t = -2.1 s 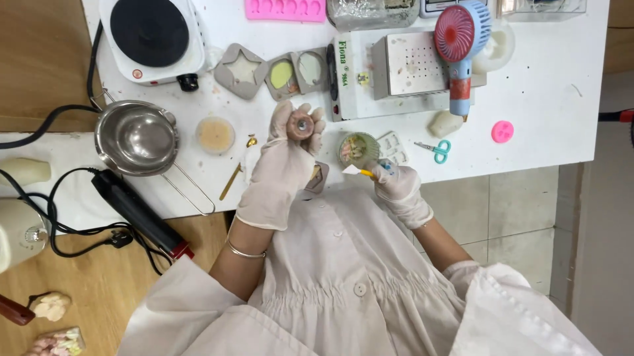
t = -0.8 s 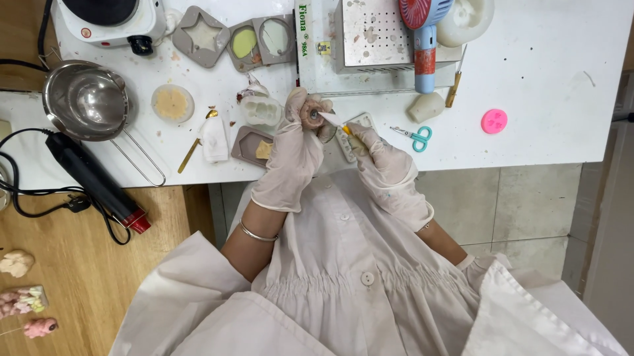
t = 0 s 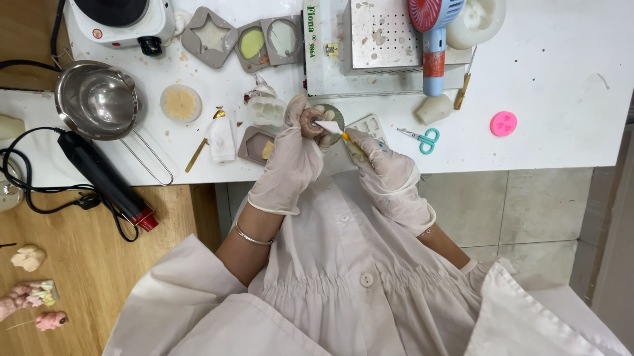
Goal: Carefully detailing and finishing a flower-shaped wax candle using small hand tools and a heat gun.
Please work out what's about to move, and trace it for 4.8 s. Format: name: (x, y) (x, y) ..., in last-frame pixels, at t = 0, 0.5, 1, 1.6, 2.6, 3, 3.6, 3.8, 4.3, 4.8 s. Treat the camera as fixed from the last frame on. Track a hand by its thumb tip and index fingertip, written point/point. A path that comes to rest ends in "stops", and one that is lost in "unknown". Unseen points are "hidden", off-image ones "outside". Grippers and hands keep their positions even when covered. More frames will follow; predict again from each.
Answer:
left hand: (298, 98)/(316, 110) (295, 108)/(307, 114) (294, 108)/(303, 107) (301, 112)/(309, 115) (302, 111)/(308, 111) (310, 113)/(313, 113) (300, 104)/(309, 111) (297, 102)/(305, 102) (288, 102)/(300, 97) (301, 99)/(312, 110)

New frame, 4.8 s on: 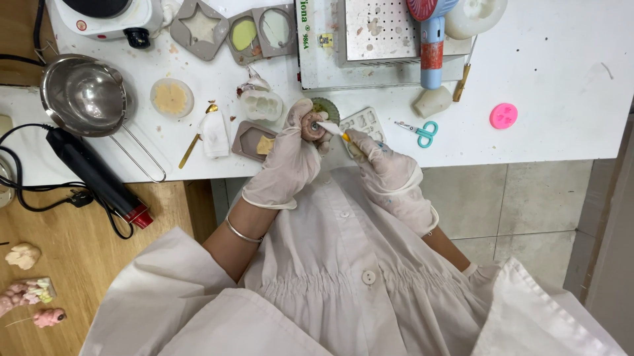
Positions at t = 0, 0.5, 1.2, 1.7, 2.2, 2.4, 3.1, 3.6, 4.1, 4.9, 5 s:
brown rose-shaped wax candle: (313, 127) (315, 134) (313, 137) (309, 129) (302, 119) (303, 120) (303, 126) (302, 126) (304, 131) (302, 135) (298, 137)
yellow craft knife with white blade: (346, 137) (347, 141) (344, 137) (342, 150) (331, 148) (329, 148) (330, 152) (331, 153) (333, 146) (331, 139) (335, 134)
left hand: (304, 101)/(315, 113) (310, 112)/(315, 112) (311, 114)/(319, 125) (299, 108)/(304, 109) (286, 105)/(297, 109) (286, 106)/(295, 109) (286, 115)/(293, 114) (285, 117)/(295, 115) (282, 120)/(291, 117) (286, 115)/(299, 122) (282, 115)/(299, 123)
right hand: (357, 153)/(351, 134) (364, 156)/(353, 133) (360, 153)/(349, 133) (350, 158)/(347, 143) (340, 161)/(338, 147) (338, 160)/(335, 146) (337, 165)/(334, 152) (338, 167)/(335, 152) (340, 162)/(339, 147) (342, 151)/(337, 134) (348, 150)/(341, 131)

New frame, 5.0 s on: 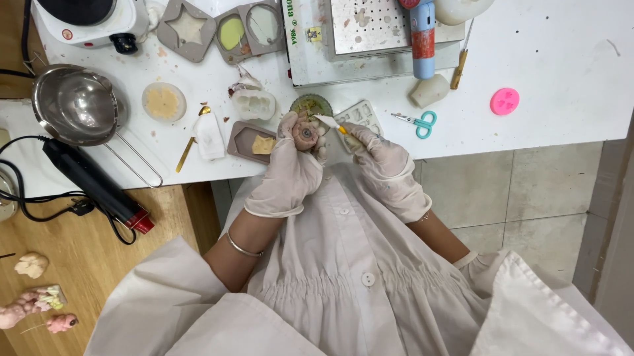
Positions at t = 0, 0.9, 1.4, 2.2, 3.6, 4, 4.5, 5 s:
brown rose-shaped wax candle: (305, 134) (302, 121) (306, 123) (304, 126) (307, 115) (326, 108) (330, 97) (318, 86)
yellow craft knife with white blade: (343, 131) (340, 137) (341, 142) (338, 148) (353, 138) (360, 135) (358, 137) (388, 105)
left hand: (289, 113)/(306, 120) (281, 105)/(291, 102) (286, 103)/(299, 103) (285, 106)/(297, 108) (301, 101)/(298, 96) (355, 121)/(314, 61) (359, 109)/(330, 62) (348, 99)/(324, 58)
right hand: (357, 146)/(350, 127) (353, 142)/(343, 138) (353, 146)/(342, 142) (351, 151)/(344, 142) (365, 142)/(355, 140) (364, 143)/(360, 142) (362, 145)/(356, 142) (386, 114)/(369, 102)

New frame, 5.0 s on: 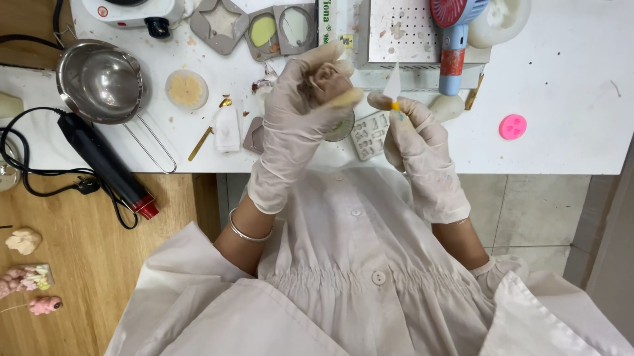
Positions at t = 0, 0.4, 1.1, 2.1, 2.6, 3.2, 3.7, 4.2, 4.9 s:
brown rose-shaped wax candle: (328, 83) (332, 62) (334, 84) (329, 94) (325, 96) (322, 99) (318, 104) (317, 110) (315, 111)
yellow craft knife with white blade: (395, 106) (373, 118) (354, 121) (349, 128) (347, 129) (344, 132) (340, 136) stops
left hand: (358, 98)/(336, 55) (301, 44)/(344, 33) (307, 67)/(337, 88) (303, 79)/(337, 77) (297, 80)/(333, 77) (296, 81)/(328, 86) (293, 87)/(320, 95) (297, 91)/(325, 97) (297, 91)/(321, 97)
right hand: (393, 115)/(376, 103) (365, 130)/(370, 108) (353, 131)/(357, 114) (347, 137)/(349, 124) (345, 138)/(347, 123) (344, 141)/(345, 128) (341, 144)/(342, 130) stops

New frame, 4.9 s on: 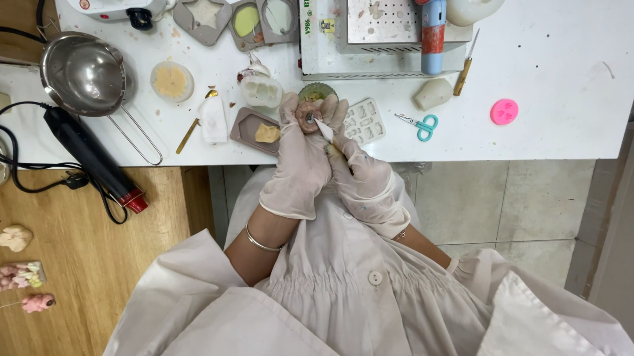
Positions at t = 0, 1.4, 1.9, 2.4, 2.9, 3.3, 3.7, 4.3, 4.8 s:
brown rose-shaped wax candle: (308, 117) (321, 114) (325, 104) (343, 49) (345, 56) (340, 54) (322, 23) (359, 67) (378, 80)
yellow craft knife with white blade: (333, 144) (365, 109) (396, 127) (389, 161) (387, 158) (388, 158) (395, 154) (395, 104) (404, 102)
left hand: (289, 97)/(313, 102) (338, 117)/(327, 107) (340, 126)/(326, 85) (361, 71)/(346, 30) (358, 85)/(345, 16) (352, 77)/(345, 28) (309, 33)/(319, 9) (345, 34)/(363, 27) (363, 39)/(402, 42)
right hand: (331, 152)/(336, 140) (355, 114)/(342, 113) (383, 127)/(366, 123) (379, 163)/(365, 156) (377, 162)/(364, 154) (378, 160)/(364, 153) (387, 153)/(374, 145) (397, 105)/(399, 95) (405, 103)/(414, 90)

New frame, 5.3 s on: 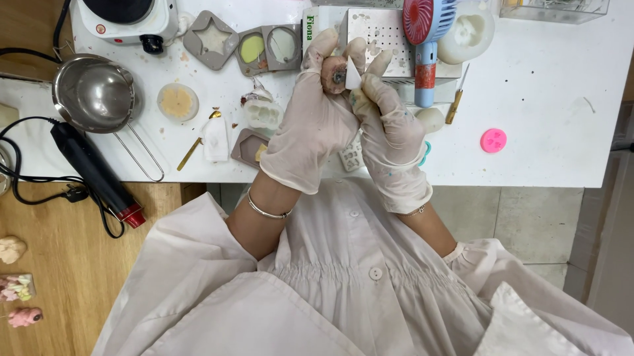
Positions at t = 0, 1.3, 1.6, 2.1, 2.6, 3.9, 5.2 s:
brown rose-shaped wax candle: (335, 75) (337, 85) (341, 86) (338, 91) (342, 93) (330, 90) (326, 99)
yellow craft knife with white blade: (355, 93) (347, 104) (351, 105) (349, 108) (351, 111) (350, 112) (340, 115)
left hand: (325, 37)/(329, 70) (330, 52)/(326, 83) (339, 52)/(331, 88) (337, 57)/(334, 80) (337, 59)/(341, 79) (322, 57)/(347, 64) (318, 71)/(331, 75)
right hand: (354, 100)/(362, 84) (350, 110)/(356, 93) (351, 109)/(360, 96) (355, 118)/(357, 98) (358, 118)/(358, 102) (353, 119)/(362, 103) (345, 120)/(351, 104)

